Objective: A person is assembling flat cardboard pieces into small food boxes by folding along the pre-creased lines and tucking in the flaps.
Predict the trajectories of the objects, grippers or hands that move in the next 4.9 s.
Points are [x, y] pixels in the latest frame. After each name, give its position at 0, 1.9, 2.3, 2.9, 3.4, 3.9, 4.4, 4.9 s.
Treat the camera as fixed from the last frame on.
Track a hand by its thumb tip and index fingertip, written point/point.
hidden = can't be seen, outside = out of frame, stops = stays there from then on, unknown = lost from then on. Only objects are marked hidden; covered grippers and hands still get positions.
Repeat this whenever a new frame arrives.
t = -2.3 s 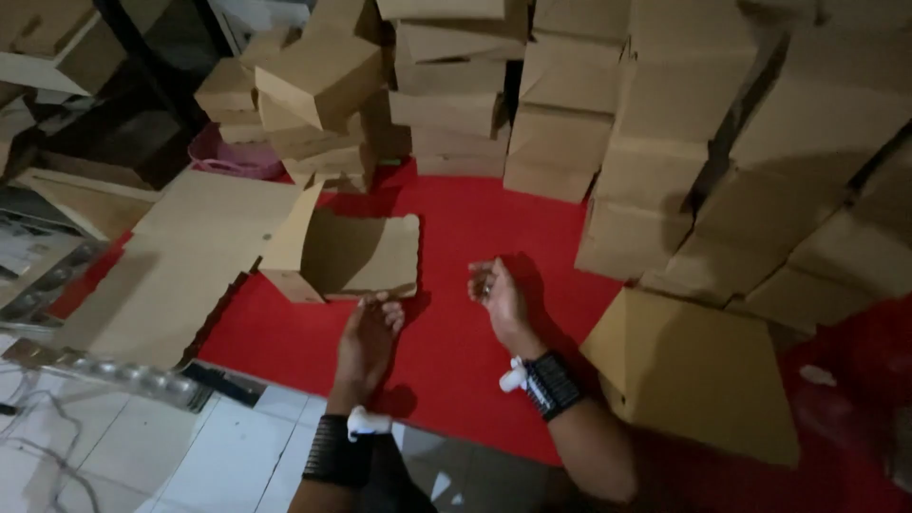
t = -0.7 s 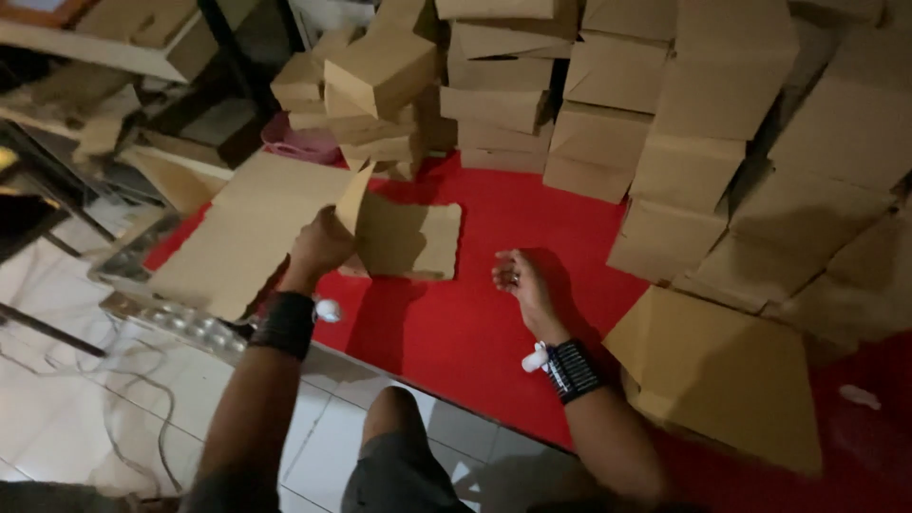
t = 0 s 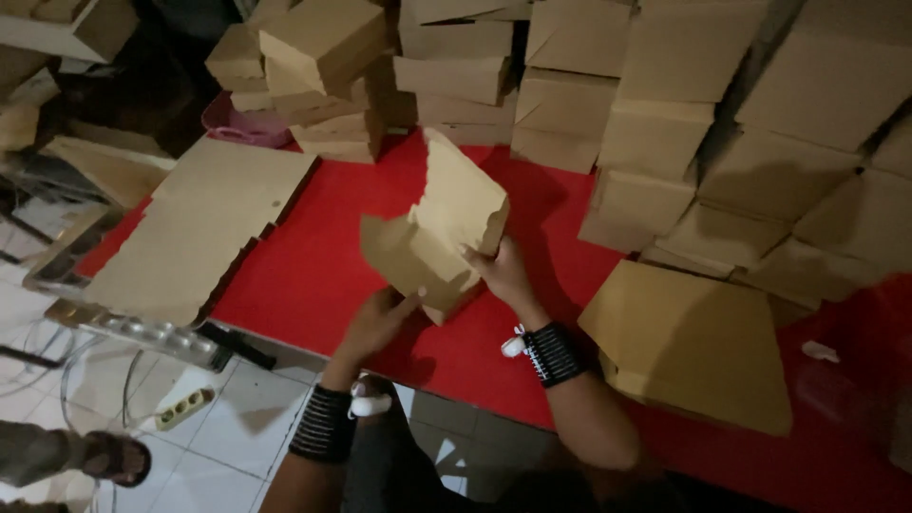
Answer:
small brown cardboard food box: [436, 231] [571, 344] [467, 233] [447, 218] [449, 215] [457, 191] [470, 184] [467, 184]
right hand: [453, 252]/[467, 254] [667, 342]/[703, 439] [543, 202]/[577, 181] [492, 200]/[503, 191] [491, 171]/[500, 164] [504, 148]/[514, 146] [500, 131]/[507, 133] [497, 130]/[505, 129]

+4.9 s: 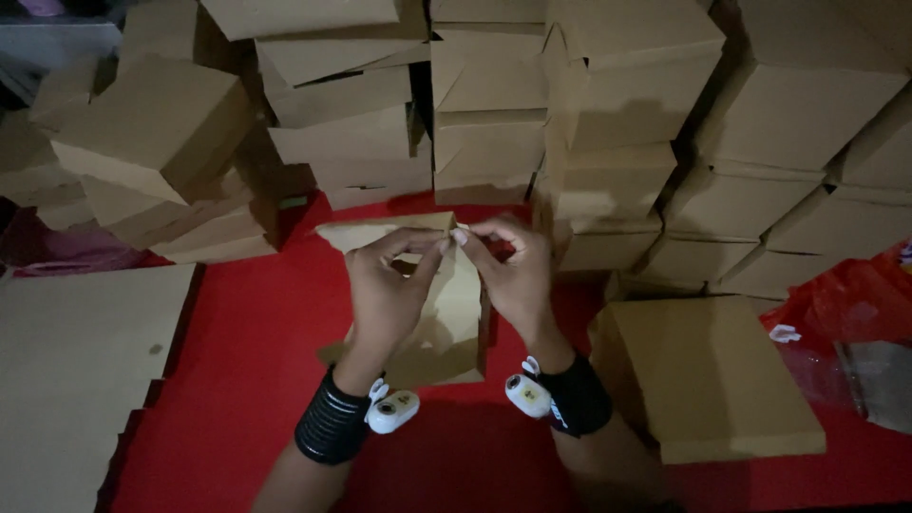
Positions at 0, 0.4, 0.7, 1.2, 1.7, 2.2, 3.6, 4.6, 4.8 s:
small brown cardboard food box: [425, 299] [418, 299] [412, 294] [423, 304] [409, 320] [393, 306] [430, 325] [418, 320] [414, 316]
left hand: [444, 240]/[446, 234] [439, 246]/[440, 235] [435, 244]/[440, 225] [369, 297]/[333, 229] [365, 275]/[348, 271] [359, 264]/[315, 223] [432, 285]/[431, 261] [438, 255]/[447, 249] [427, 247]/[435, 235]
right hand: [452, 238]/[459, 232] [451, 238]/[453, 229] [444, 238]/[440, 219] [485, 221]/[487, 220] [472, 242]/[505, 211] [473, 354]/[479, 354] [495, 301]/[510, 310] [467, 249]/[477, 246] [454, 242]/[465, 233]

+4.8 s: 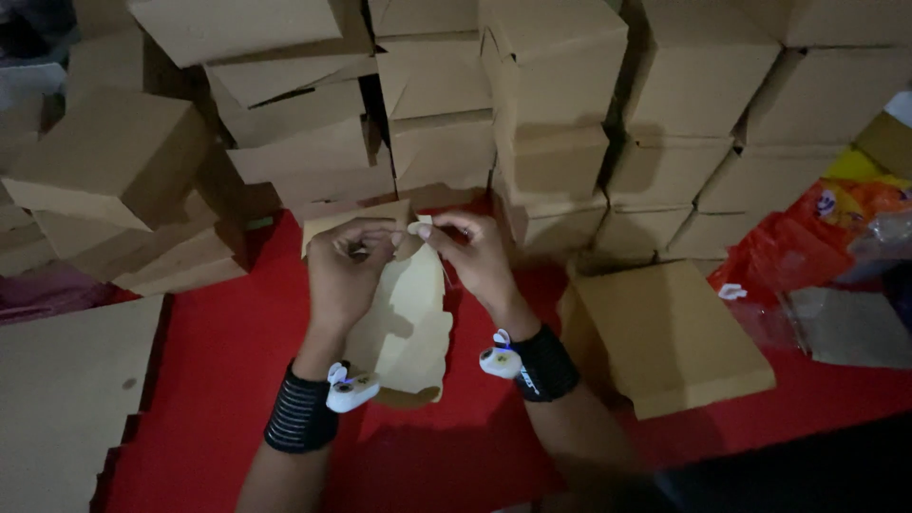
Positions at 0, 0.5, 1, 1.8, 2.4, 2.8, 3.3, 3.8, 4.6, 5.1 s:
small brown cardboard food box: [388, 302] [380, 280] [382, 277] [395, 276] [395, 285] [382, 277] [380, 289] [378, 263] [381, 292] [387, 290]
left hand: [392, 236]/[398, 223] [388, 219]/[383, 211] [394, 219]/[393, 212] [395, 221]/[396, 212] [388, 223]/[394, 224] [392, 225]/[387, 215] [392, 226]/[393, 218] [392, 231]/[384, 216] [394, 229]/[390, 217] [389, 223]/[383, 212]
right hand: [417, 229]/[427, 221] [399, 218]/[409, 210] [402, 215]/[413, 209] [409, 212]/[415, 214] [411, 212]/[418, 216] [408, 213]/[418, 217] [404, 215]/[414, 219] [404, 219]/[412, 227] [407, 218]/[411, 213] [393, 239]/[383, 212]

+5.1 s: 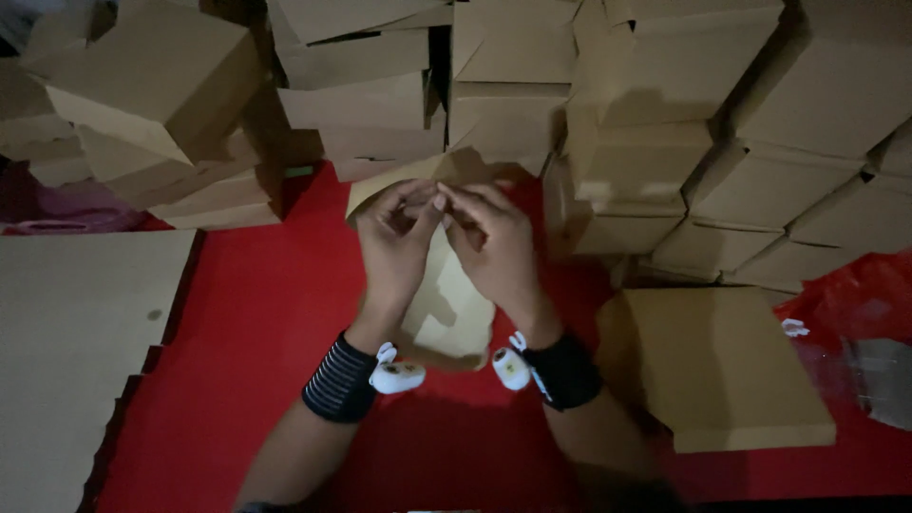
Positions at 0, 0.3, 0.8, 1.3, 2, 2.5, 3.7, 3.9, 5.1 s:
small brown cardboard food box: [430, 271] [419, 277] [417, 279] [412, 247] [421, 256] [427, 257] [413, 251] [418, 252] [447, 232]
left hand: [445, 199]/[440, 185] [459, 215]/[451, 199] [470, 277]/[462, 276] [441, 230]/[450, 232] [456, 226]/[459, 226] [471, 236]/[468, 226] [433, 207]/[416, 221] [429, 203]/[421, 211] [432, 258]/[422, 263]
right hand: [445, 216]/[440, 186] [458, 221]/[469, 207] [452, 235]/[471, 219] [469, 221]/[474, 217] [473, 223]/[476, 221] [480, 219]/[482, 224] [463, 242]/[456, 214] [437, 312]/[425, 243] [451, 269]/[457, 264]

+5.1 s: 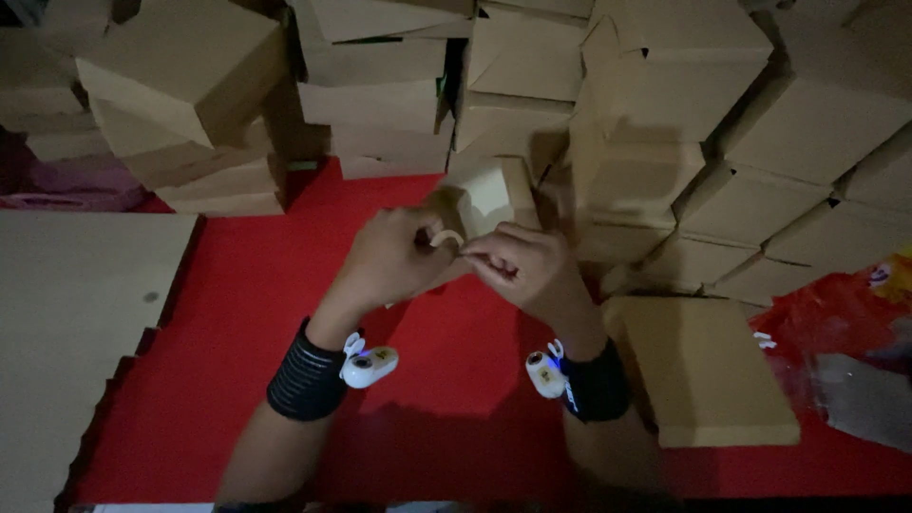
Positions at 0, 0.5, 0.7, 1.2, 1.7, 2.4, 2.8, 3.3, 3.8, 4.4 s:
small brown cardboard food box: [463, 228] [490, 269] [506, 294] [490, 297] [466, 298] [455, 302] [452, 297] [457, 300] [463, 309] [464, 315]
left hand: [448, 252]/[437, 257] [494, 321]/[485, 316] [516, 361]/[502, 369] [528, 375]/[517, 382] [517, 358]/[518, 364] [524, 363]/[527, 358] [512, 362]/[511, 353] [527, 365]/[522, 357] [512, 360]/[512, 364] [486, 388]/[476, 358]
right hand: [465, 263]/[472, 258] [518, 339]/[521, 327] [533, 374]/[543, 353] [540, 380]/[554, 368] [525, 373]/[535, 367] [526, 366]/[535, 343] [517, 366]/[535, 333] [535, 373]/[541, 344] [515, 369]/[525, 363] [519, 361]/[531, 362]

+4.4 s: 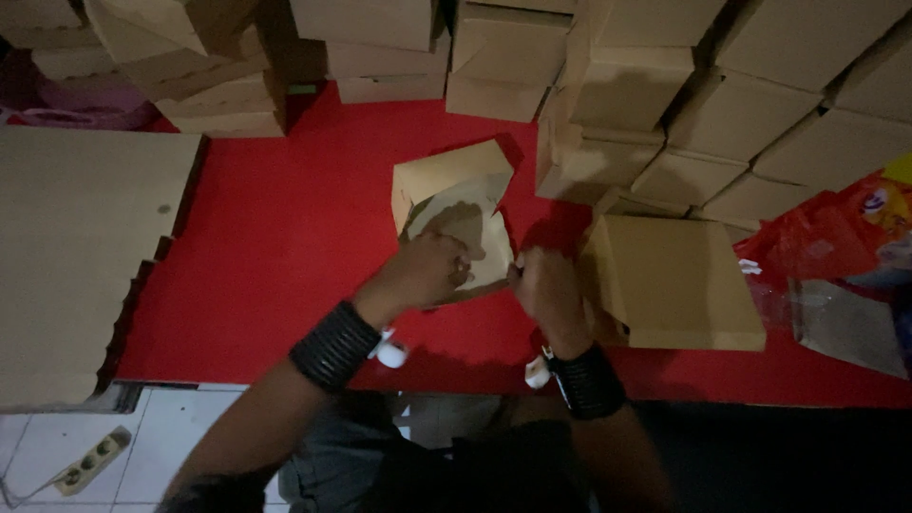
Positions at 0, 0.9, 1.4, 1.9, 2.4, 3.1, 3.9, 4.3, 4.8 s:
small brown cardboard food box: [453, 224] [435, 246] [418, 251] [425, 254] [418, 254] [416, 284] [424, 273] [412, 258] [415, 255]
left hand: [470, 286]/[463, 262] [492, 219]/[483, 234] [489, 219]/[465, 237] [480, 226]/[488, 235] [371, 255]/[347, 183] [374, 325]/[357, 271] [401, 330]/[406, 278] [441, 301]/[462, 250] [457, 293]/[466, 254]
right hand: [504, 270]/[517, 272] [480, 258]/[503, 238] [484, 240]/[495, 227] [497, 239]/[510, 201] [480, 240]/[492, 170] [465, 323]/[480, 274] [458, 321]/[458, 301] [468, 299]/[480, 279] [471, 291]/[474, 279]

